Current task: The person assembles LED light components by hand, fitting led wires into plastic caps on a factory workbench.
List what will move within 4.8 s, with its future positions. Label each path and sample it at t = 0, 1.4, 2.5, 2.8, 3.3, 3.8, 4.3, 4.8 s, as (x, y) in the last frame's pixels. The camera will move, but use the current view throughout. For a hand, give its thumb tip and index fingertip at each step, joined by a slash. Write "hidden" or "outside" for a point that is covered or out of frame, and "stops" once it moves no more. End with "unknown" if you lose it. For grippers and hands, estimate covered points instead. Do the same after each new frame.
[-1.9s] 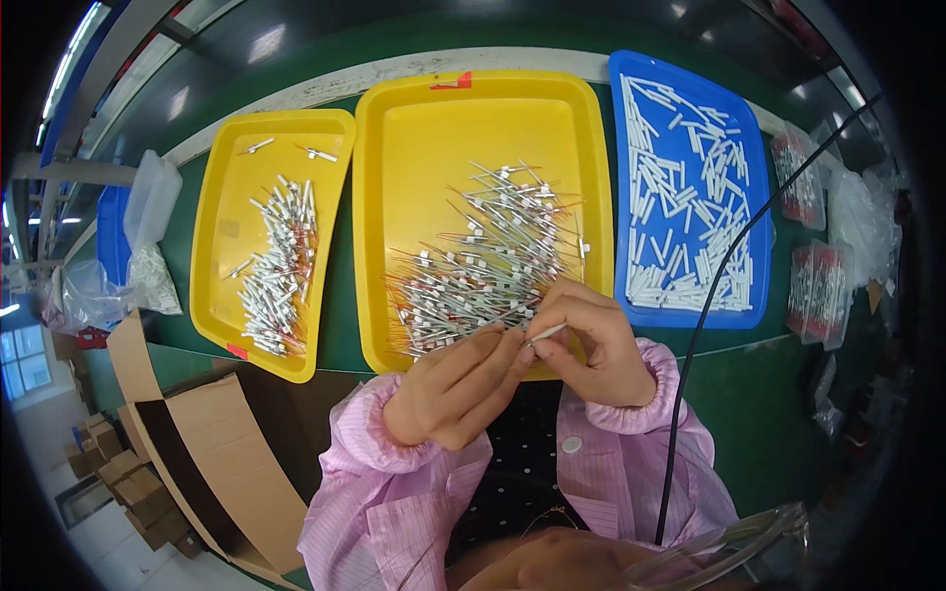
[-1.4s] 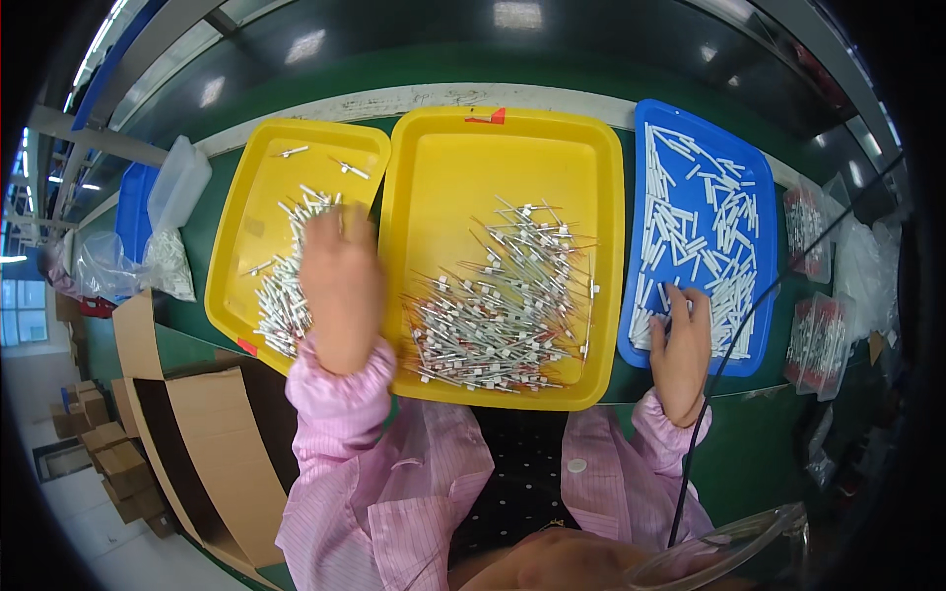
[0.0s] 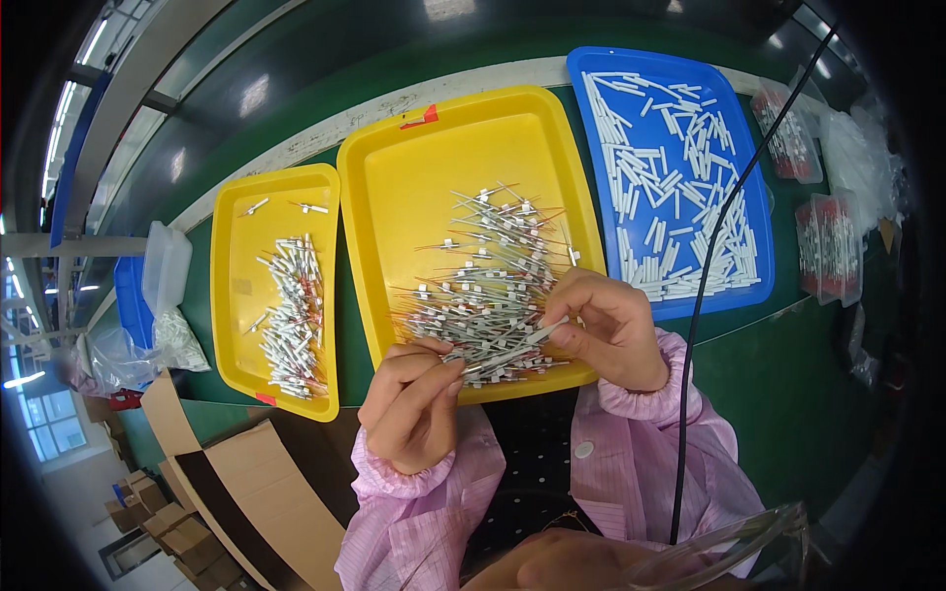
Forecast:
white plastic tube: hidden hidden (560, 309) (542, 350) (518, 317) hidden hidden hidden
LED wire with white cap: hidden hidden (482, 351) (498, 365) hidden hidden hidden hidden
white plastic tube: hidden hidden hidden hidden hidden hidden (610, 246) (535, 364)
LED wire with white cap: hidden hidden hidden hidden hidden hidden (460, 343) (455, 362)
left hand: (459, 366)/(458, 360) (301, 244)/(297, 253) (473, 357)/(467, 346) (483, 368)/(475, 358) (480, 350)/(475, 334) (515, 372)/(497, 384) (459, 348)/(459, 327) (435, 366)/(434, 350)
right hand: (549, 334)/(548, 319) (665, 238)/(669, 222) (561, 315)/(564, 296) (553, 342)/(557, 329) (543, 321)/(544, 303) (642, 237)/(647, 210) (613, 261)/(607, 246) (536, 370)/(531, 354)

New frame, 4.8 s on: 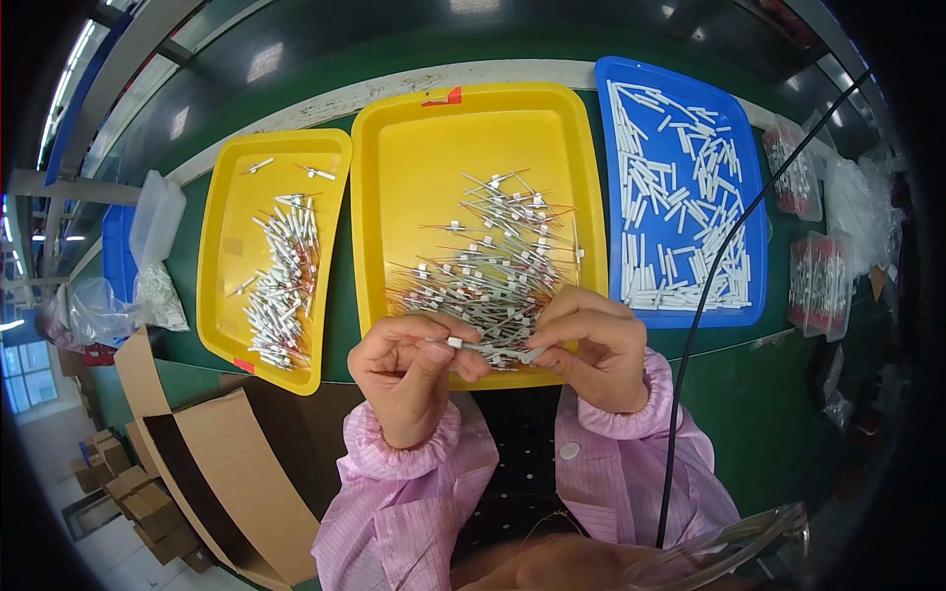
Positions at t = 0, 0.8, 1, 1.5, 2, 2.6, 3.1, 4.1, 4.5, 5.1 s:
white plastic tube: (534, 355) (518, 366) (527, 360) hidden hidden hidden hidden hidden hidden hidden
LED wire with white cap: (455, 343) (496, 366) (522, 371) hidden hidden hidden hidden hidden hidden hidden
white plastic tube: hidden hidden hidden hidden hidden (676, 199) (648, 225) (541, 315) (524, 339) hidden
LED wire with white cap: hidden hidden hidden hidden hidden hidden hidden (480, 330) (511, 344) hidden
left hand: (435, 345)/(436, 329) (477, 364)/(473, 349) (494, 367)/(504, 361) (284, 215)/(283, 216) (450, 243)/(449, 238) (449, 253)/(448, 249) (454, 254)/(455, 247) (473, 341)/(475, 318) (485, 373)/(503, 340) (313, 225)/(313, 219)
right hand: (533, 361)/(531, 343) (539, 356)/(536, 351) (534, 360)/(532, 346) (661, 248)/(675, 221) (644, 236)/(657, 228) (678, 240)/(677, 218) (710, 269)/(712, 257) (543, 316)/(547, 303) (532, 339)/(534, 326) (653, 253)/(657, 224)

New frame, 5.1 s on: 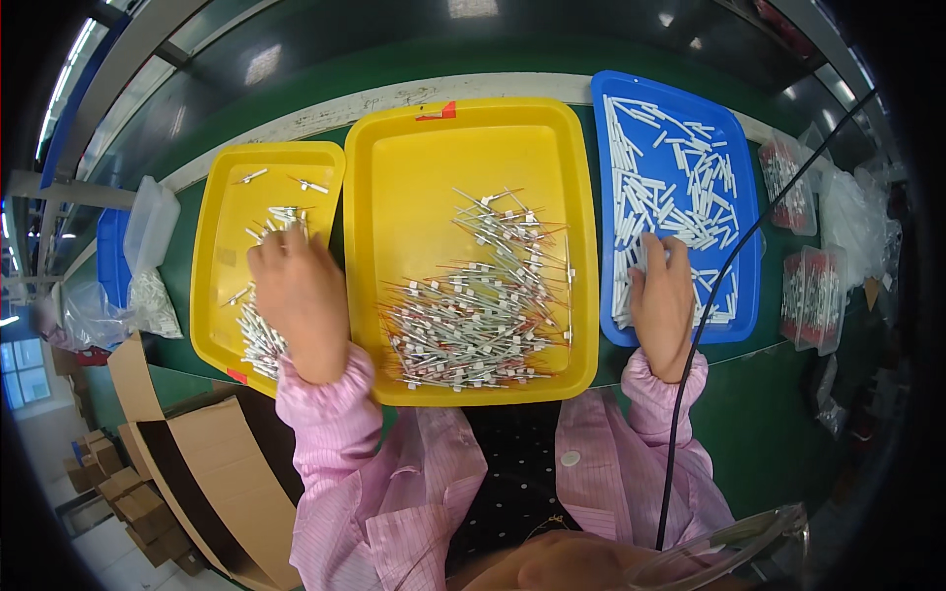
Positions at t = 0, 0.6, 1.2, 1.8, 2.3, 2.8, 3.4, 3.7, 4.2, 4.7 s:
white plastic tube: hidden (634, 253) (531, 311) (541, 324) (531, 346) hidden hidden hidden hidden hidden
LED wire with white cap: hidden hidden (456, 310) (466, 326) (506, 365) hidden hidden hidden hidden hidden
white plastic tube: hidden hidden hidden hidden hidden hidden (611, 269) (537, 315) (532, 314) (520, 342)
LED wire with white cap: hidden hidden hidden hidden hidden hidden hidden (456, 315) (431, 313) (442, 335)
left hand: (305, 241)/(305, 235) (455, 296)/(460, 285) (454, 321)/(451, 307) (461, 338)/(459, 325) (468, 376)/(493, 366) (358, 242)/(352, 237) (485, 278)/(500, 265) (447, 320)/(457, 298) (414, 326)/(416, 301) (432, 342)/(433, 319)
right hand: (646, 270)/(651, 241) (650, 265)/(644, 246) (534, 314)/(533, 304) (530, 333)/(536, 317) (513, 365)/(511, 349) (640, 266)/(642, 238) (621, 280)/(613, 258) (545, 323)/(534, 300) (538, 323)/(533, 299) (522, 354)/(514, 331)

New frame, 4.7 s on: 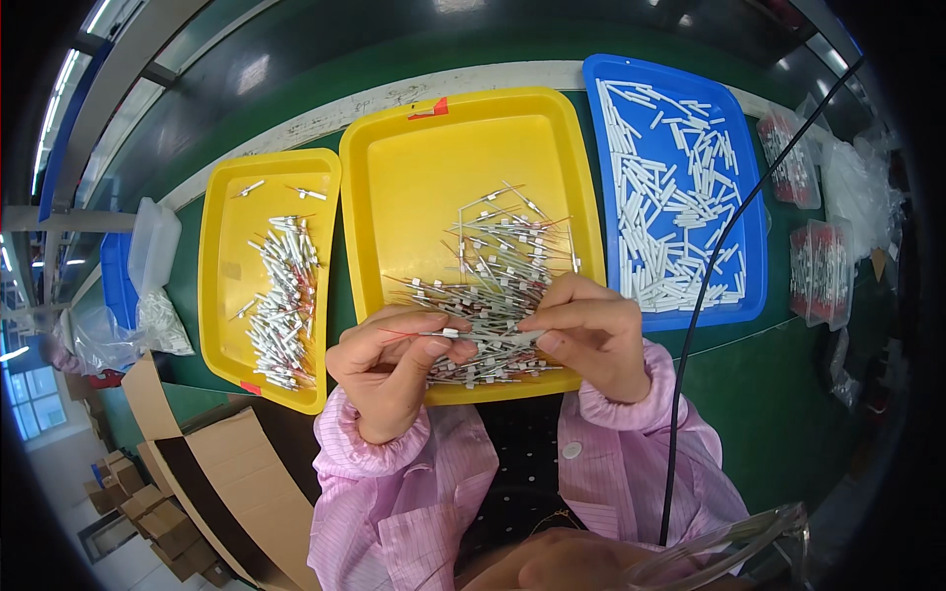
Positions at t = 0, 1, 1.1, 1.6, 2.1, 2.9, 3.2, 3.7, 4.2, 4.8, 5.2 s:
white plastic tube: hidden hidden hidden (647, 229) (550, 321) (517, 365) (525, 367) (278, 207) hidden hidden hidden
LED wire with white cap: hidden hidden hidden hidden (482, 348) (505, 369) (513, 371) (278, 223) hidden hidden hidden
white plastic tube: hidden hidden hidden hidden hidden hidden hidden hidden hidden (616, 253) (555, 338)
LED wire with white cap: hidden hidden hidden hidden hidden hidden hidden hidden hidden (481, 329) (486, 359)
left hand: (440, 342)/(439, 318) (287, 244)/(283, 235) (359, 237)/(358, 239) (439, 259)/(445, 252) (471, 351)/(477, 337) (500, 366)/(499, 362) (519, 375)/(513, 359) (295, 225)/(291, 233) (473, 299)/(478, 282) (472, 335)/(486, 314) (480, 358)/(480, 345)
right hand: (532, 347)/(522, 326) (653, 248)/(665, 217) (651, 247)/(655, 221) (656, 241)/(651, 224) (553, 320)/(551, 302) (532, 383)/(532, 360) (527, 374)/(530, 353) (613, 244)/(624, 209) (654, 241)/(652, 222) (617, 266)/(614, 253) (554, 337)/(554, 321)

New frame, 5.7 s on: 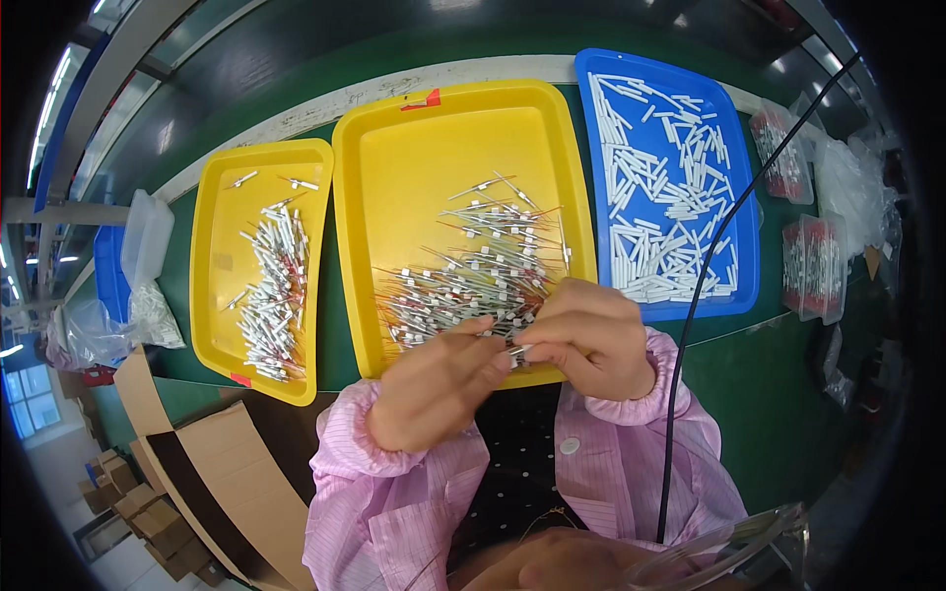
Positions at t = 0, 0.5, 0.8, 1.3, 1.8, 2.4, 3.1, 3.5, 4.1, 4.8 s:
white plastic tube: hidden hidden hidden (588, 265) (545, 325) (539, 335) hidden hidden hidden hidden
LED wire with white cap: hidden hidden hidden hidden (490, 340) (510, 355) hidden hidden hidden hidden
white plastic tube: hidden hidden hidden hidden hidden hidden hidden (613, 238) (547, 313) (524, 346)
LED wire with white cap: hidden hidden hidden hidden hidden hidden hidden hidden (469, 335) (499, 353)
left hand: (489, 362)/(499, 349) (270, 221)/(269, 224) (461, 255)/(464, 241) (479, 282)/(487, 264) (494, 353)/(486, 329) (500, 371)/(523, 365) (430, 261)/(435, 237) (456, 296)/(470, 272) (457, 337)/(465, 324) (500, 350)/(490, 345)
right hand: (525, 352)/(526, 339) (640, 239)/(643, 211) (638, 235)/(639, 226) (593, 262)/(593, 254) (549, 326)/(548, 310) (519, 355)/(522, 341) (637, 242)/(630, 212) (614, 250)/(603, 220) (547, 311)/(549, 302) (525, 357)/(529, 328)

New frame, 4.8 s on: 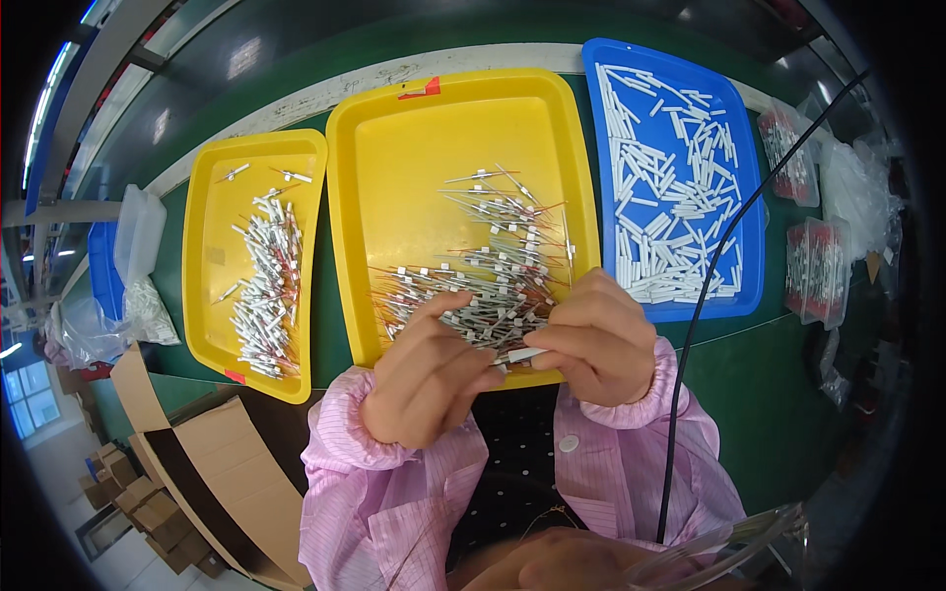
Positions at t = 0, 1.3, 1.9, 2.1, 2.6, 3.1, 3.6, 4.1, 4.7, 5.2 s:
white plastic tube: hidden hidden (641, 220) (622, 227) (525, 305) (518, 341) (517, 343) (520, 335) (525, 329) hidden
LED wire with white cap: hidden hidden hidden (471, 268) (442, 328) (452, 331) (442, 321) (446, 339) (507, 354) hidden
left hand: (500, 357)/(490, 352) (345, 247)/(342, 241) (439, 281)/(452, 265) (445, 284)/(459, 265) (426, 325)/(429, 314) (429, 325)/(432, 310) (414, 309)/(420, 301) (423, 332)/(421, 320) (479, 369)/(486, 362) (415, 267)/(420, 253)
right hand: (526, 363)/(530, 335) (650, 233)/(653, 210) (653, 229)/(654, 222) (628, 245)/(622, 219) (533, 306)/(523, 296) (523, 335)/(513, 327) (515, 345)/(515, 328) (520, 340)/(522, 323) (509, 354)/(505, 330) (647, 231)/(651, 209)

